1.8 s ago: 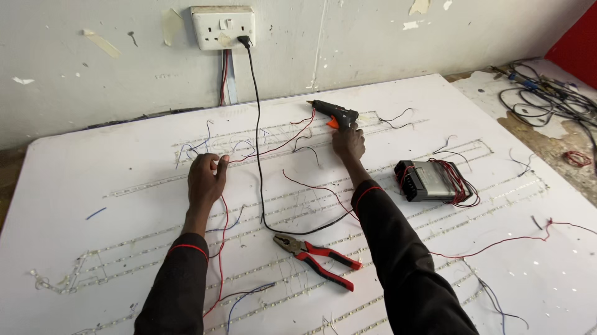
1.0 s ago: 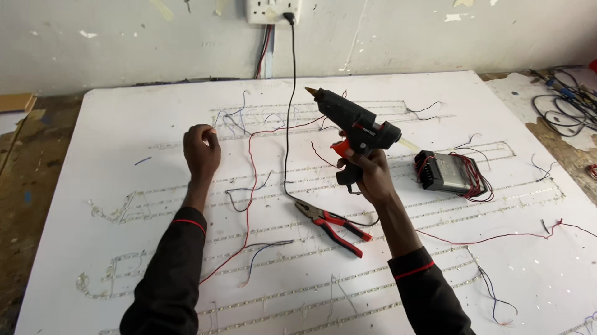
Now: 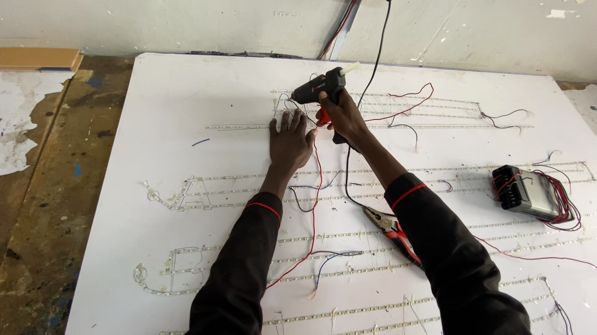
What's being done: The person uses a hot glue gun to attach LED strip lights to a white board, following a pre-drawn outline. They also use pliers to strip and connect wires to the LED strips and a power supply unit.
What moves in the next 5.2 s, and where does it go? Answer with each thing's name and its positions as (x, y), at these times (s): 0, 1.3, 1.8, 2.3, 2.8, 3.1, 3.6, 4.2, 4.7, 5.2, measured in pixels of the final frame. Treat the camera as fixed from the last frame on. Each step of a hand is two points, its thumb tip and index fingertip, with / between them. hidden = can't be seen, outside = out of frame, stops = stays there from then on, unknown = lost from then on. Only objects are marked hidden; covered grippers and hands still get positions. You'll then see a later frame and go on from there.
black hot glue gun with orange trigger: (324, 88) (319, 87) (320, 86) (320, 87) (321, 87) (326, 86) (341, 92) (397, 139) (383, 142) (391, 138)
right hand: (319, 91)/(322, 100) (311, 95)/(319, 105) (312, 97)/(320, 106) (314, 100)/(323, 105) (313, 97)/(322, 104) (318, 97)/(327, 104) (334, 105)/(345, 107) (395, 149)/(392, 144) (379, 154)/(377, 149) (394, 148)/(385, 143)

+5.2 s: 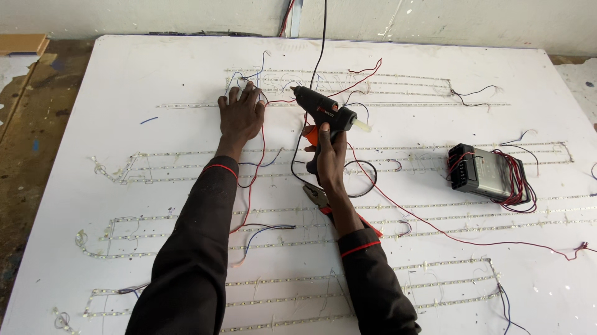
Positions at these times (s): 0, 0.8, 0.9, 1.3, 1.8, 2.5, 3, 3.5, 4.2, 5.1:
black hot glue gun with orange trigger: (326, 112) (321, 111) (320, 110) (322, 110) (323, 108) (276, 148) stops
left hand: (261, 101)/(259, 91) (270, 102)/(259, 92) stops
right hand: (326, 121)/(323, 117) (323, 122)/(317, 120) (324, 121)/(318, 119) (324, 121)/(319, 118) (325, 120)/(321, 111) (283, 154)/(282, 163) (274, 158)/(273, 156) (273, 159)/(278, 167) (277, 159)/(283, 161) (277, 160)/(282, 162)

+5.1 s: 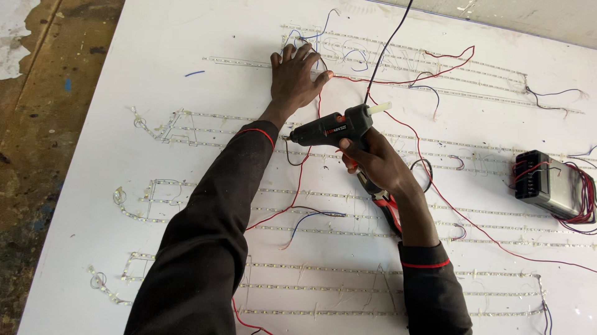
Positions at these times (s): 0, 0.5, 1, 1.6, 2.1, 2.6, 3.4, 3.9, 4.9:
black hot glue gun with orange trigger: (338, 128) (334, 129) (336, 129) (333, 127) (371, 112) (424, 100) (429, 97) (423, 93) (417, 147)
right hand: (342, 142)/(343, 145) (338, 143)/(340, 146) (340, 144)/(346, 150) (334, 142)/(340, 147) (373, 126)/(372, 128) (433, 115)/(414, 109) (440, 112)/(418, 104) (427, 116)/(414, 103) (420, 162)/(414, 143)

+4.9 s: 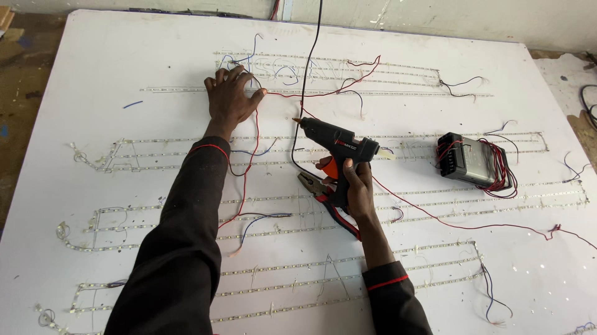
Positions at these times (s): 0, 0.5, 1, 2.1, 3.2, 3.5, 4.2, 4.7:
black hot glue gun with orange trigger: (342, 145) (359, 138) (390, 109) (371, 100) (372, 99) (372, 98) (371, 97) (376, 99)
right hand: (345, 158)/(341, 142) (366, 149)/(357, 142) (391, 117)/(386, 119) (364, 109)/(369, 115) (364, 107)/(370, 115) (364, 105)/(369, 113) (363, 106)/(370, 111) (368, 107)/(374, 111)

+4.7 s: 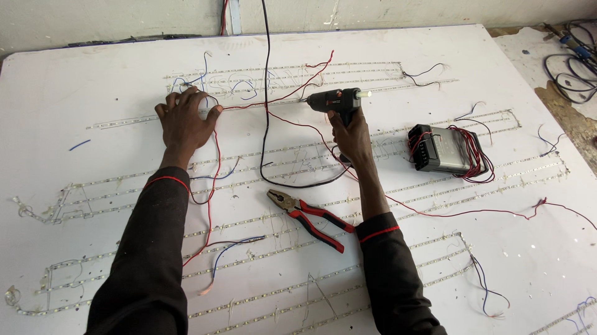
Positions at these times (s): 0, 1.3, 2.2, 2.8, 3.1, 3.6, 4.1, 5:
black hot glue gun with orange trigger: (337, 101) (374, 102) (372, 100) (376, 105) (371, 104) stops
left hand: (218, 107)/(206, 96) (217, 109)/(203, 101) (219, 110)/(202, 96) (220, 110)/(203, 97) (222, 112)/(204, 97) (222, 110)/(204, 101) (220, 108)/(204, 101) (201, 108)/(195, 98)
right hand: (330, 111)/(338, 114) (374, 111)/(371, 110) (373, 112)/(371, 110) (378, 113)/(374, 111) (369, 112)/(370, 114) (363, 112)/(366, 113) stops

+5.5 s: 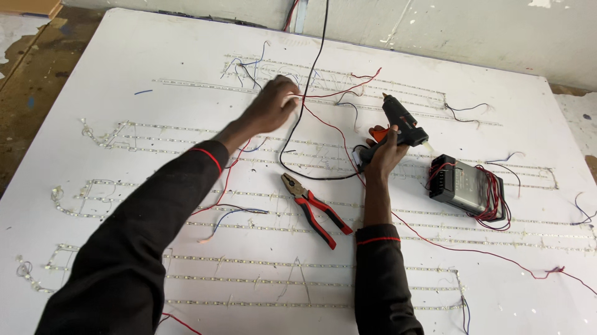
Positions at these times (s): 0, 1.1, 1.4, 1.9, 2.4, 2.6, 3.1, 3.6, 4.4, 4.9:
black hot glue gun with orange trigger: (403, 123) (499, 104) (494, 102) (490, 102) (487, 102) stops
left hand: (297, 100)/(299, 94) (414, 143)/(403, 131) stops
right hand: (396, 126)/(399, 128) (494, 103)/(492, 107) (488, 103)/(487, 108) (481, 106)/(485, 110) (476, 107)/(483, 109) (472, 109)/(483, 109) (475, 109)/(482, 111) (472, 110)/(483, 110) stops

